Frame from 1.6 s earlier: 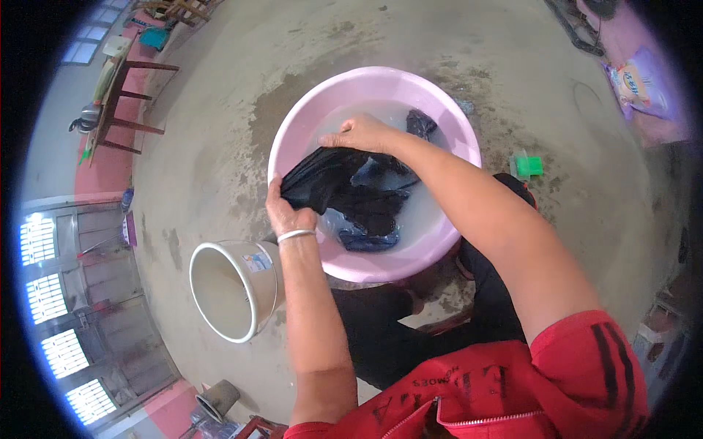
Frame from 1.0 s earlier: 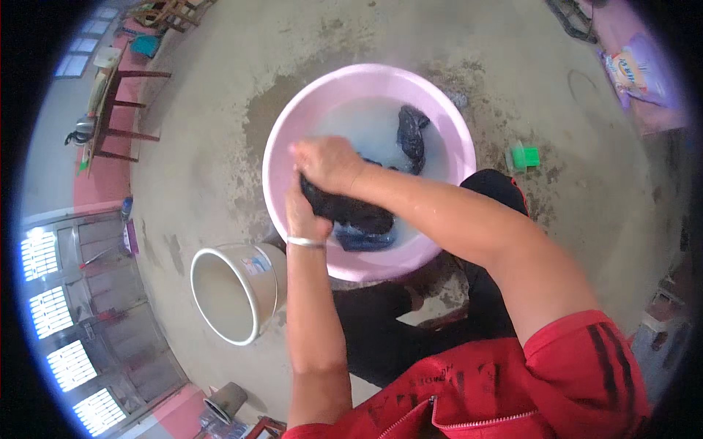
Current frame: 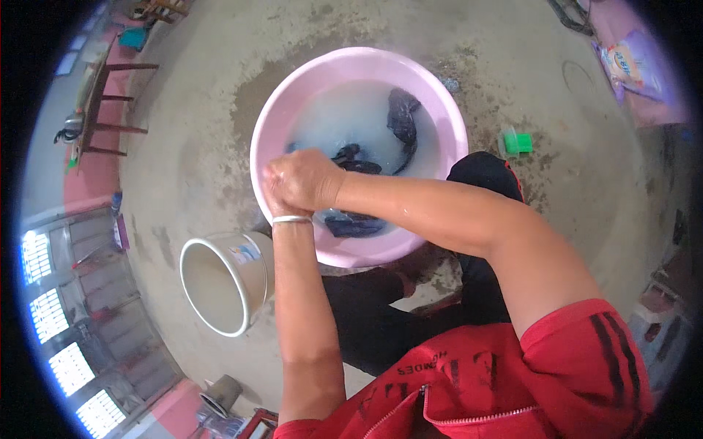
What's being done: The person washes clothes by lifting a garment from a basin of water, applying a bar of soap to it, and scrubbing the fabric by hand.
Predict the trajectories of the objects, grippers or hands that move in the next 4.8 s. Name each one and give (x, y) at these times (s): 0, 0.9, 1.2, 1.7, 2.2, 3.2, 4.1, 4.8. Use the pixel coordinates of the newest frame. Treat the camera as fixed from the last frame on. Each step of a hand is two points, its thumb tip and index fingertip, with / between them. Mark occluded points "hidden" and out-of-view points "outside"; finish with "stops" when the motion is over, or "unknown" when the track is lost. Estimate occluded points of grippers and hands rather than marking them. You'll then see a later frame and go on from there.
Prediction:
black garment: (351, 165) (348, 210) (342, 204) (341, 185) (338, 183) (349, 148) (380, 179) (370, 158)
left hand: (262, 165)/(287, 153) (280, 152)/(300, 142) (282, 156)/(306, 156) (278, 175)/(282, 169) (278, 145)/(287, 148) (319, 135)/(340, 138) (349, 195)/(341, 194) (347, 177)/(343, 180)
right hand: (266, 172)/(280, 176) (271, 171)/(291, 168) (281, 154)/(297, 160) (322, 142)/(318, 141) (309, 120)/(318, 126) (325, 163)/(328, 164) (408, 145)/(411, 142) (401, 149)/(405, 143)

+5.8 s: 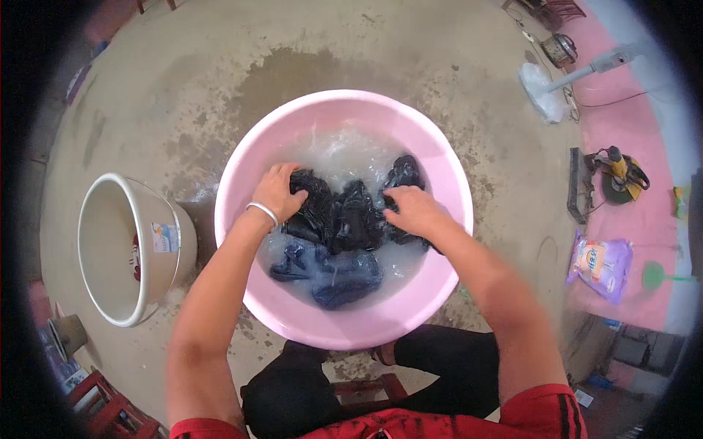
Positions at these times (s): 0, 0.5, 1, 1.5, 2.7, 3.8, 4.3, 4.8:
black garment: (349, 214) (342, 231) (330, 209) (335, 232) (334, 228) (348, 229) (322, 226) (328, 230)
left hand: (304, 191)/(300, 168) (289, 211)/(287, 208) (290, 183)/(286, 184) (300, 217)/(299, 217) (289, 216)/(295, 210) (330, 251)/(330, 234) (302, 172)/(314, 170) (293, 199)/(308, 192)
right hand: (390, 215)/(394, 197) (385, 223)/(399, 218) (349, 165)/(355, 161) (321, 186)/(328, 188) (270, 236)/(274, 234) (385, 162)/(386, 160) (323, 205)/(335, 176) (278, 236)/(285, 234)

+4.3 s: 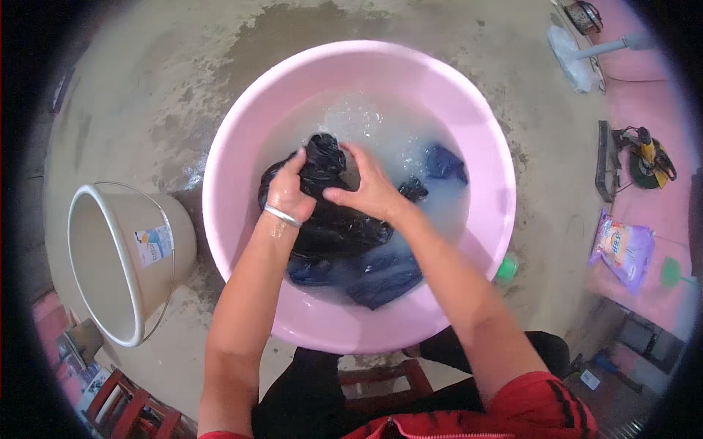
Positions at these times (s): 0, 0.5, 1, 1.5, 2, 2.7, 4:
black garment: (332, 214) (340, 222) (330, 215) (335, 228) (369, 190) (335, 195) (320, 176)
left hand: (303, 148)/(317, 145) (294, 185)/(312, 173) (287, 162)/(303, 177) (292, 178)/(301, 188) (359, 191)/(336, 162) (303, 150)/(303, 142) (293, 177)/(310, 187)
right hand: (332, 189)/(345, 151) (278, 237)/(287, 232) (340, 162)/(352, 168) (267, 208)/(287, 212) (417, 113)/(414, 120) (402, 147)/(402, 135) (284, 207)/(297, 214)

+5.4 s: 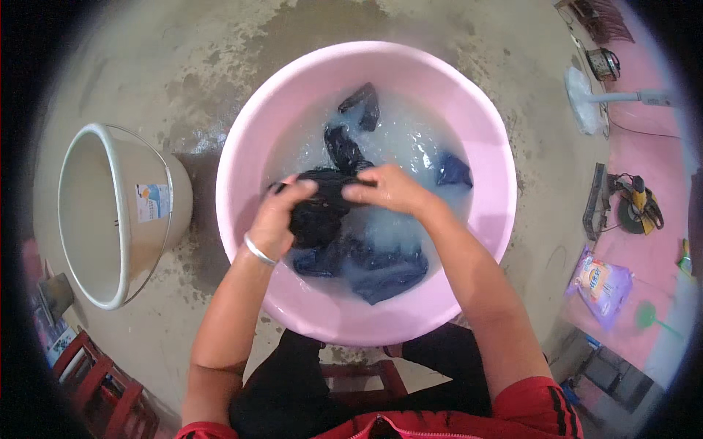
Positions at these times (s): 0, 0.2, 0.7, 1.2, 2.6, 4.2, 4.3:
black garment: (324, 203) (332, 193) (315, 181) (332, 197) (328, 181) (354, 192) (359, 188)
left hand: (314, 181)/(323, 180) (305, 175)/(317, 174) (317, 183)/(331, 183) (334, 201)/(321, 197) (313, 200)/(315, 204) (353, 201)/(354, 178) (351, 197)/(354, 176)
right hand: (350, 194)/(368, 195) (379, 185)/(385, 183) (327, 174)/(327, 181) (366, 215)/(375, 205) (302, 199)/(308, 206) (407, 171)/(408, 163) (413, 170)/(412, 160)

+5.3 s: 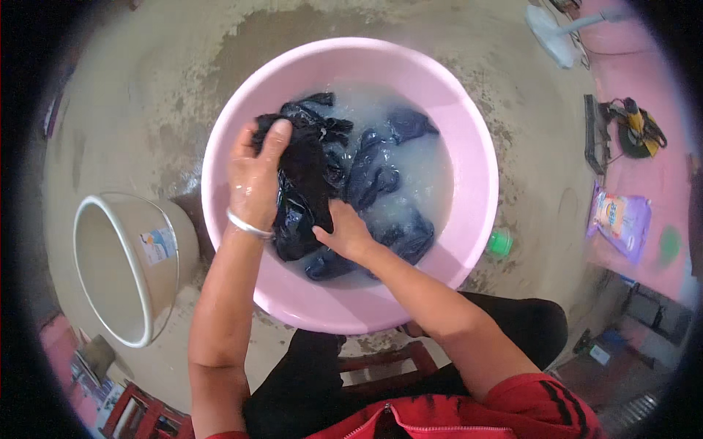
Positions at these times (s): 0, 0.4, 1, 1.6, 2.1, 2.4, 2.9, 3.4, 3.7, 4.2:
black garment: (302, 181) (310, 188) (402, 182) (383, 170) (359, 179) (343, 180) (351, 187) (361, 182) (358, 196) (302, 224)
green soap bar: (500, 243) (500, 243) (500, 243) (500, 243) (500, 243) (497, 245) (485, 251) (493, 286) (481, 201) (364, 168)
left hand: (288, 119)/(286, 116) (159, 74)/(162, 73) (161, 149)/(172, 145) (323, 182)/(298, 147) (302, 217)/(282, 198) (296, 224)/(285, 216) (292, 193)/(288, 194) (292, 195)/(294, 183) (280, 196)/(302, 187) (211, 223)/(239, 207)
right hand: (323, 223)/(334, 197) (354, 211)/(350, 210) (479, 109)/(475, 94) (473, 285)/(475, 287) (494, 260)/(502, 255) (482, 256)/(488, 248) (491, 253)/(492, 243) (487, 280)/(496, 270) (475, 207)/(481, 172) (363, 184)/(351, 168)

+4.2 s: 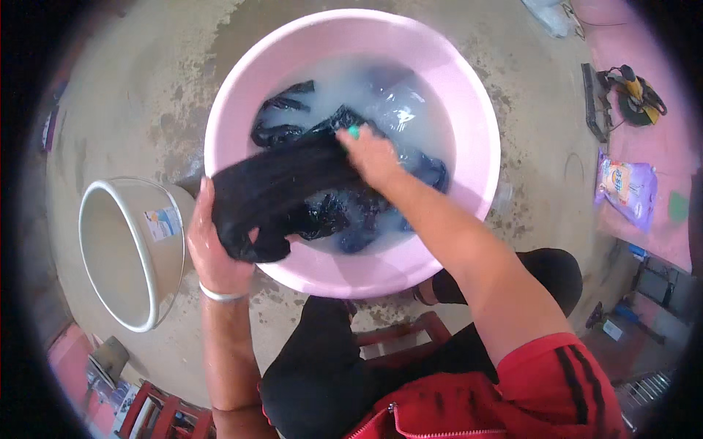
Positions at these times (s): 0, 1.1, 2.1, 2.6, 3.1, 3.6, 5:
black garment: (294, 181) (307, 142) (326, 176) (360, 184) (441, 209) (364, 192) (326, 213)
green soap bar: (357, 137) (325, 162) (484, 158) (472, 252) hidden hidden (531, 242)
left hand: (206, 186)/(233, 171) (297, 185)/(285, 165) (261, 187)/(260, 178) (297, 172)/(300, 160) (423, 190)/(388, 162) (196, 113)/(216, 122) (257, 101)/(280, 88)
right hand: (357, 152)/(344, 138) (325, 154)/(334, 139) (467, 169)/(449, 139) (468, 246)/(482, 235) (485, 223)/(491, 200) (419, 159)/(410, 143) (272, 154)/(267, 136)

